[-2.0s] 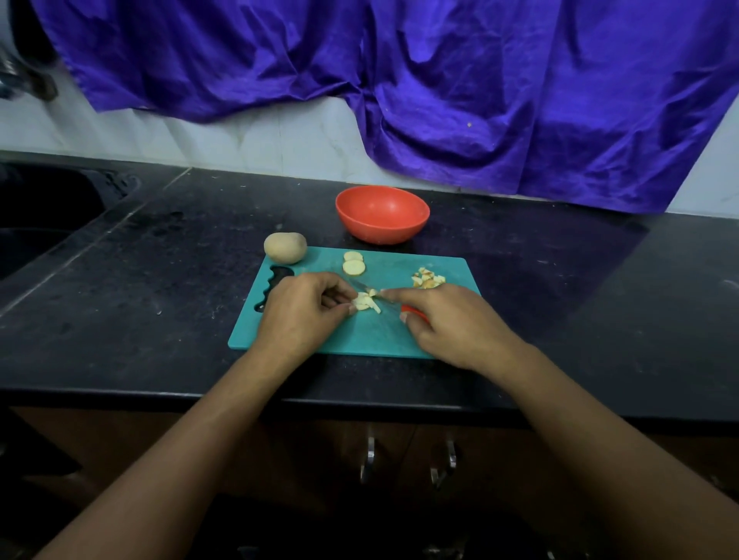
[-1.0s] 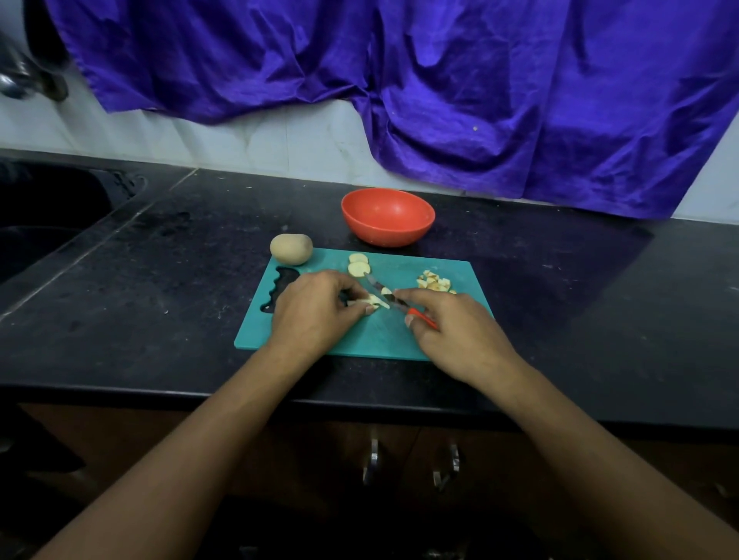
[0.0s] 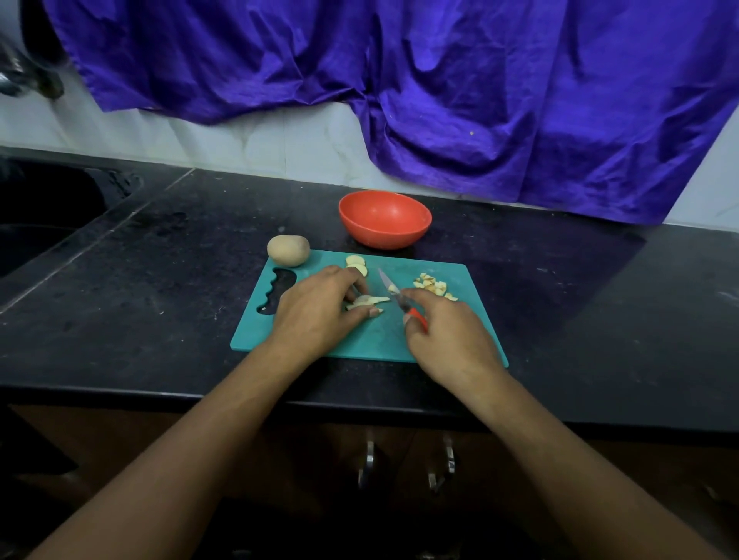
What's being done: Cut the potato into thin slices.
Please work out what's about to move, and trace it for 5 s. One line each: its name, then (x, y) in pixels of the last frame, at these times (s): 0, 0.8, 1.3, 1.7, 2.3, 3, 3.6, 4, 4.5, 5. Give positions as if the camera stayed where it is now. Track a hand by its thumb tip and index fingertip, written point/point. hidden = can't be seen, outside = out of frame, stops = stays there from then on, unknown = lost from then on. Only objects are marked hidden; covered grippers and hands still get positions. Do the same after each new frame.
red-handled knife: (402, 300) (398, 306) (396, 311) (390, 313) (387, 307) (369, 299) (374, 302) (375, 306) (377, 307) (379, 312)
left hand: (380, 306)/(366, 290) (374, 306)/(362, 294) (363, 303)/(359, 290) (367, 306)/(360, 297) (367, 305)/(361, 293) (368, 303)/(361, 299) (361, 298)/(360, 296) (374, 301)/(368, 296) (370, 304)/(362, 297) (369, 305)/(362, 294)
right hand: (408, 310)/(397, 288) (405, 312)/(392, 285) (401, 317)/(392, 290) (392, 316)/(379, 291) (394, 315)/(383, 281) (386, 328)/(373, 282) (386, 330)/(373, 284) (389, 326)/(373, 290) (395, 330)/(381, 292) (386, 319)/(373, 284)

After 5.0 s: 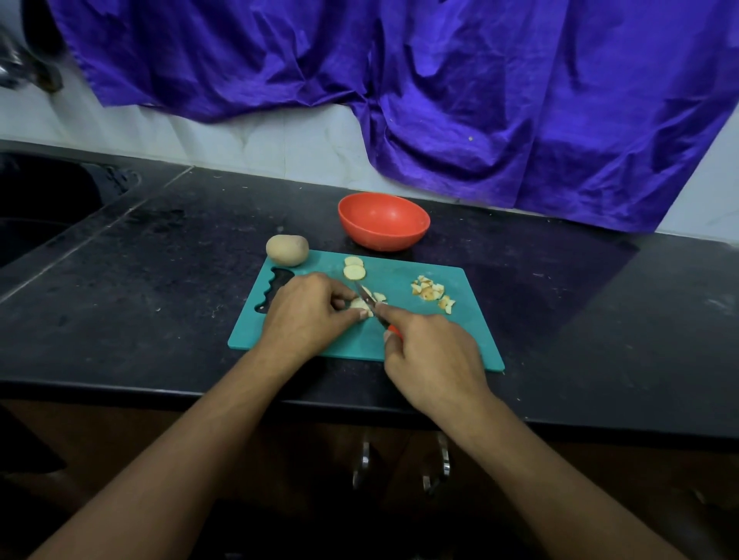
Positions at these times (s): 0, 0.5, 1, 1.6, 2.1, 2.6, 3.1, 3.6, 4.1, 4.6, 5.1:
red-handled knife: (378, 313) (370, 310) (365, 304) (376, 312) (363, 303) (400, 307) (396, 308) (384, 311) (410, 294) (416, 293) (416, 292)
bunch of potato strips: (361, 305) (361, 307) (360, 306) (362, 305) (368, 304) (372, 303) (368, 304) (382, 297) hidden hidden hidden
smaller round potato slice: (353, 262) (353, 262) (353, 262) (353, 262) (353, 262) (353, 262) (353, 262) (353, 262) (353, 262) (357, 271) (360, 283)
left hand: (367, 306)/(360, 294) (366, 305)/(357, 303) (366, 306)/(358, 304) (355, 304)/(355, 299) (353, 303)/(353, 303) (345, 300)/(350, 291) (348, 297)/(350, 298) (330, 282)/(336, 277) (355, 282)/(351, 269) (363, 277)/(361, 268) (365, 289)/(359, 269)
right hand: (385, 320)/(372, 285) (379, 324)/(366, 287) (378, 328)/(363, 289) (385, 323)/(372, 289) (381, 331)/(365, 291) (405, 314)/(393, 285) (402, 316)/(388, 282) (397, 323)/(381, 290) (416, 302)/(407, 274) (423, 297)/(418, 269) (423, 300)/(418, 272)

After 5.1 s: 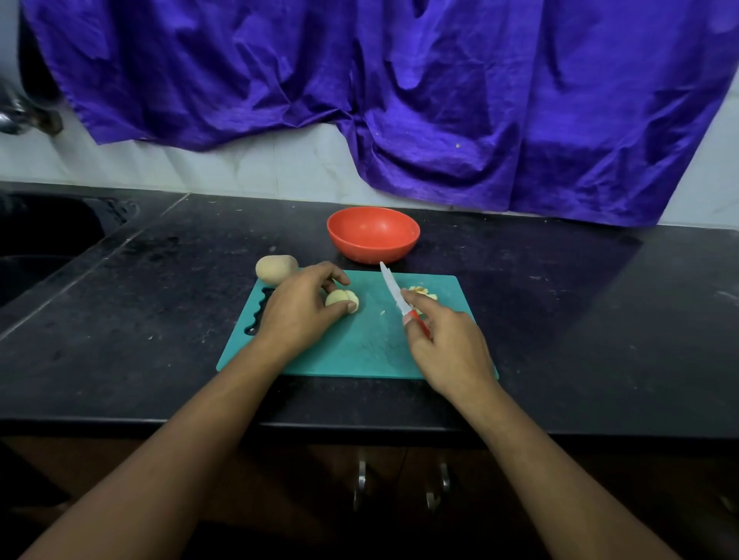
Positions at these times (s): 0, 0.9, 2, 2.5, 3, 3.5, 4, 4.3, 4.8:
red-handled knife: (404, 305) (403, 304) (401, 307) (400, 306) (398, 312) (376, 333) (364, 311) (384, 319) (360, 322)
larger round potato slice: (341, 300) (337, 303) (337, 303) (334, 295) (348, 324) stops
left hand: (354, 304)/(346, 285) (356, 303)/(348, 293) (339, 301)/(335, 291) (336, 293)/(325, 293) (344, 318)/(340, 310) (353, 326)/(344, 321) (355, 324)/(342, 323) (360, 320)/(340, 319) (345, 323)/(343, 321)
right hand: (410, 312)/(405, 284) (409, 312)/(405, 284) (406, 313)/(403, 286) (406, 314)/(401, 288) (402, 318)/(395, 290) (390, 343)/(373, 314) (375, 319)/(360, 295) (391, 323)/(376, 299) (373, 334)/(356, 301)

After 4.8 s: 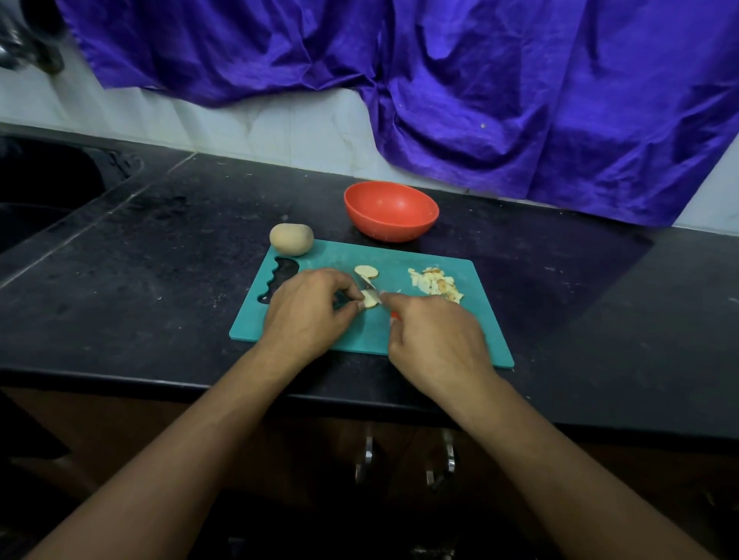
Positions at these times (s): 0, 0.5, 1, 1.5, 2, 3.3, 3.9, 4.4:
red-handled knife: (380, 299) (397, 306) (377, 301) (378, 309) (392, 314) (420, 297) (375, 306) (360, 300)
larger round potato slice: (369, 299) (372, 299) (371, 300) (368, 300) (372, 301) (353, 301) stops
left hand: (362, 299)/(360, 296) (361, 299)/(359, 295) (362, 299)/(361, 297) (359, 299)/(358, 298) (361, 299)/(358, 298) (376, 306)/(351, 287) (361, 305)/(349, 292) (361, 306)/(351, 295)
right hand: (393, 312)/(376, 277) (406, 317)/(392, 284) (393, 329)/(376, 287) (389, 315)/(371, 283) (405, 321)/(387, 294) (427, 300)/(415, 276) (385, 312)/(371, 285) (381, 327)/(363, 284)

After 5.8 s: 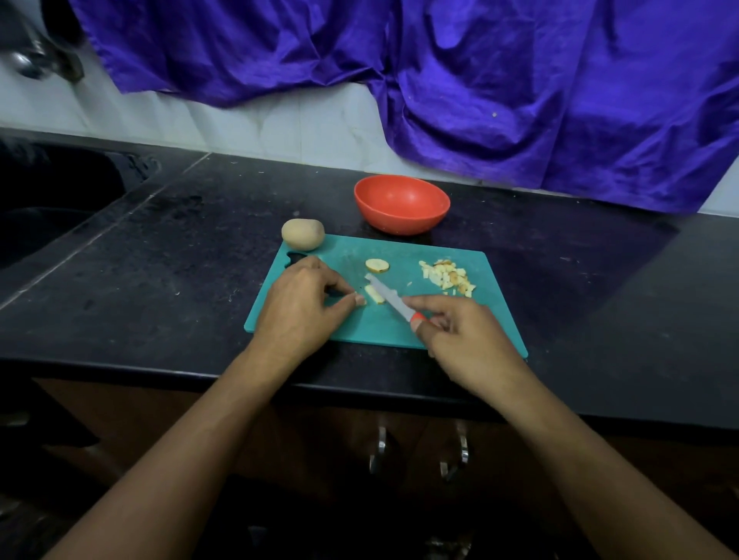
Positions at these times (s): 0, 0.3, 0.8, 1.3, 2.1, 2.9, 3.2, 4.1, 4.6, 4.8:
red-handled knife: (404, 308) (384, 314) (446, 300) (432, 297) (436, 289) (436, 288) (435, 288) (431, 288) (389, 295) (381, 288)
smaller round potato slice: (376, 264) (376, 264) (376, 264) (376, 264) (379, 265) (379, 259) (359, 276) (359, 294) (365, 288) (366, 289)
left hand: (361, 294)/(353, 290) (328, 279)/(338, 271) (331, 281)/(341, 273) (339, 283)/(344, 275) (348, 268)/(373, 256) (369, 258)/(389, 251) (360, 275)/(367, 270) (361, 296)/(360, 287) (367, 287)/(357, 284) (364, 288)/(358, 285)
right hand: (413, 316)/(400, 292) (398, 323)/(381, 292) (457, 306)/(445, 280) (448, 310)/(433, 279) (444, 298)/(436, 271) (443, 297)/(438, 269) (442, 298)/(437, 269) (447, 296)/(433, 276) (403, 299)/(388, 275) (395, 302)/(381, 270)

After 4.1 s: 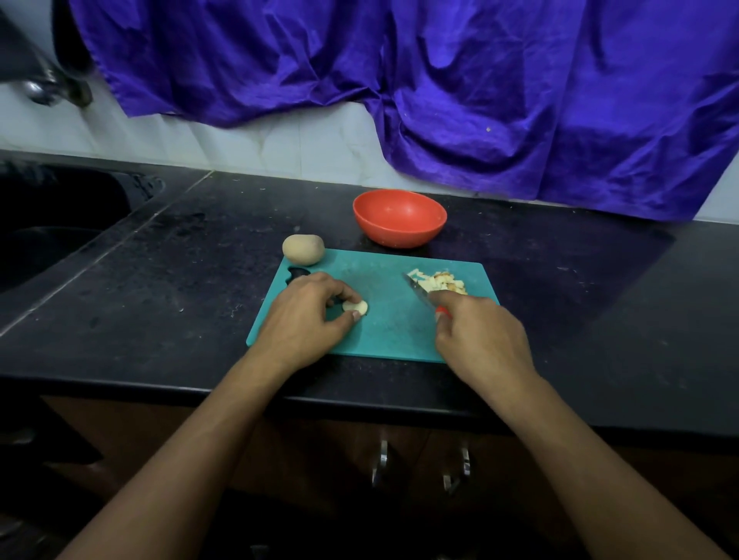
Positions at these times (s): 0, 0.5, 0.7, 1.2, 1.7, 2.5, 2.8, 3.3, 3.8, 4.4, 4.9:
red-handled knife: (428, 300) (388, 308) (380, 301) (375, 301) (378, 307) (383, 310) (370, 310) (390, 317) (365, 312) (413, 305) (387, 299)
left hand: (361, 309)/(359, 300) (366, 301)/(357, 297) (363, 302)/(357, 298) (361, 302)/(357, 301) (359, 301)/(354, 301) (356, 302)/(353, 303) (350, 303)/(355, 305) (350, 302)/(348, 305) (347, 303)/(350, 306) (351, 303)/(350, 284) (355, 302)/(363, 290)
right hand: (445, 308)/(430, 289) (401, 312)/(386, 289) (394, 314)/(379, 283) (399, 329)/(380, 288) (390, 317)/(374, 286) (394, 317)/(381, 288) (386, 322)/(367, 289) (401, 326)/(387, 295) (383, 325)/(364, 290) (419, 313)/(407, 283) (404, 309)/(389, 287)

